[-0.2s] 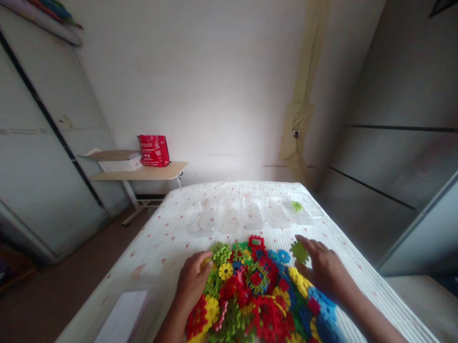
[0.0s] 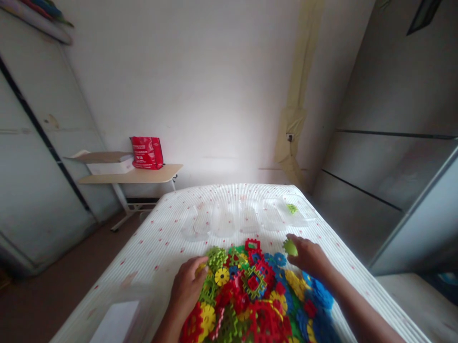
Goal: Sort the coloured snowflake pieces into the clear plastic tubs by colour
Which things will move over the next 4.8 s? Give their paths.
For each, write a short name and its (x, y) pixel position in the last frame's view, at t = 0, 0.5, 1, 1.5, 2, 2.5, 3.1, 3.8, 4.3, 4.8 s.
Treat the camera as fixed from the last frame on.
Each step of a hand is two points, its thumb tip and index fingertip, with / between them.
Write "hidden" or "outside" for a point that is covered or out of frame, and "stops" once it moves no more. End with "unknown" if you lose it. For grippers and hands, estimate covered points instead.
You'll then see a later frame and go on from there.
lime green round gear piece: (290, 248) (292, 250) (292, 250) (292, 250) (292, 250) (292, 250) (292, 249) (292, 248) (297, 205) (294, 206)
lime green square frame piece: (253, 283) (253, 283) (258, 277) (281, 261) (313, 247) (308, 249) hidden hidden hidden hidden
right hand: (294, 255)/(288, 239) (272, 268)/(260, 254) (265, 288)/(249, 265) (277, 264)/(269, 260) (315, 243)/(305, 239) (310, 253)/(311, 244) (295, 256)/(290, 244) (294, 254)/(297, 240) (298, 207)/(302, 203) unknown

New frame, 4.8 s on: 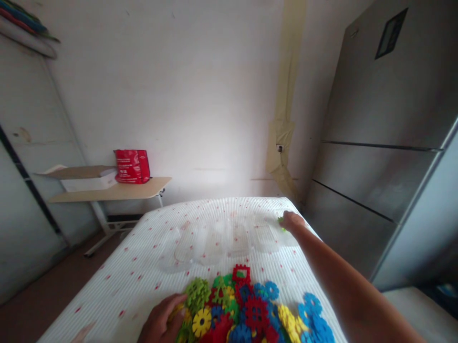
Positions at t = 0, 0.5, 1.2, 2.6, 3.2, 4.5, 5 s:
bunch of lime green pieces: (198, 293) (198, 293) (196, 301) (294, 267) (293, 267) (292, 269) (296, 220)
left hand: (181, 309)/(186, 298) (180, 312)/(185, 288) (182, 312)/(189, 292) (182, 305)/(186, 298) stops

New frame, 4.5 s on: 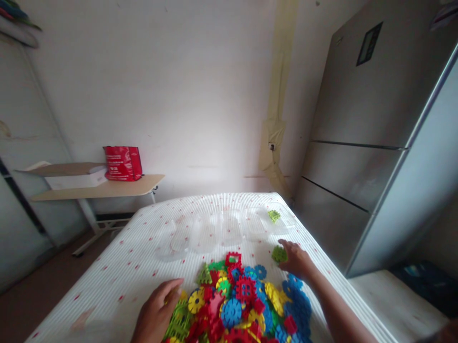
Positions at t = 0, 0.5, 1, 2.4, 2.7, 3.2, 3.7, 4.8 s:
bunch of lime green pieces: (279, 254) (283, 211) (274, 217) (276, 223) stops
pile of coloured snowflake pieces: (235, 307) (235, 307) (235, 307) (235, 307) (235, 307) (235, 307) (242, 328) (243, 327)
left hand: (178, 288)/(182, 283) (178, 289)/(182, 283) (177, 289)/(182, 283) (177, 291)/(182, 281) (185, 286)/(187, 274) (208, 275)/(212, 269) (205, 254)/(211, 257) outside/(229, 335)
right hand: (284, 264)/(278, 243) (285, 219)/(288, 209) (276, 221)/(278, 217) (280, 225)/(279, 227) (290, 264)/(284, 266) (279, 274)/(270, 269) (283, 269)/(277, 271) outside/(288, 297)

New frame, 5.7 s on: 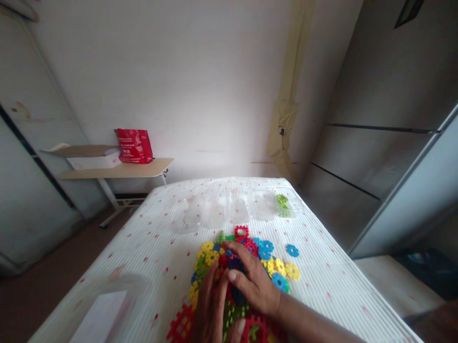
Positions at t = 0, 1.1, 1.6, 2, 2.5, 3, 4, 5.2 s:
pile of coloured snowflake pieces: (240, 281) (232, 291) (227, 290) (237, 291) (237, 290) (229, 291) (235, 291) (235, 291)
bunch of yellow snowflake pieces: hidden hidden hidden hidden hidden hidden (197, 310) (196, 324)
left hand: (234, 310)/(226, 275) (227, 303)/(214, 269) (225, 301)/(199, 270) (225, 304)/(213, 268) (222, 300)/(214, 270) (218, 299)/(197, 270) (182, 314)/(191, 277) (185, 320)/(200, 303)
right hand: (234, 274)/(229, 244) (253, 279)/(242, 263) (231, 281)/(215, 276) (298, 256)/(287, 245) (259, 259)/(250, 257) (228, 264)/(222, 268) (271, 249)/(267, 250) (272, 248)/(267, 248)

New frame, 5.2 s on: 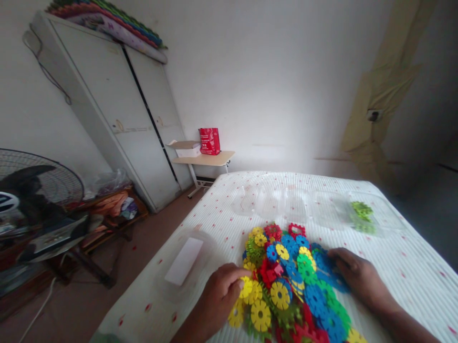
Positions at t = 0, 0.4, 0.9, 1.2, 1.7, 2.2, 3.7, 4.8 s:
bunch of yellow snowflake pieces: (248, 289) (252, 295) (251, 296) (249, 290) (237, 226) (245, 206) stops
bunch of blue snowflake pieces: hidden hidden hidden hidden hidden hidden (324, 253) (334, 254)
left hand: (239, 280)/(252, 275) (240, 299)/(256, 280) (239, 301)/(252, 289) (238, 297)/(244, 289) (239, 227)/(236, 225) (243, 190)/(240, 188) (260, 289)/(264, 250) (250, 272)/(252, 248)
right hand: (335, 260)/(328, 258) (336, 261)/(329, 259) (336, 260)/(329, 258) (335, 260)/(329, 259) (336, 261)/(329, 259) (336, 260)/(328, 259) (327, 268)/(318, 250) (338, 261)/(332, 255)

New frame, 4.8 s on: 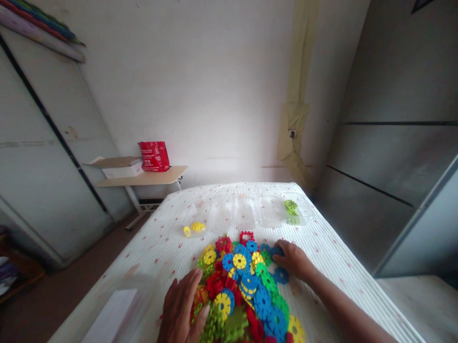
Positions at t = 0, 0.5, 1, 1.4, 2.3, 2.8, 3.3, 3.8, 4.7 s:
bunch of blue snowflake pieces: (276, 252) (280, 247) (278, 226) (270, 217) (270, 212) stops
red square frame piece: (246, 236) (246, 236) (246, 236) (246, 236) (246, 236) (246, 236) (246, 238) (254, 236) (258, 257)
red round gear piece: (223, 245) (223, 245) (223, 245) (223, 245) (223, 245) (225, 246) (222, 245) (214, 240) (214, 259)
left hand: (199, 305)/(199, 276) (199, 304)/(197, 275) (189, 298)/(187, 273) (188, 295)/(186, 273) (209, 255)/(220, 245) (220, 251)/(228, 242) (214, 248)/(225, 234) (204, 243)/(210, 225) (205, 260)/(205, 245)
right hand: (278, 257)/(275, 253) (281, 250)/(284, 247) (275, 228)/(277, 224) (274, 209)/(275, 207) (271, 243)/(271, 247) (271, 243)/(271, 247) (262, 242)/(249, 237) (260, 241)/(256, 244) (263, 267)/(262, 261)

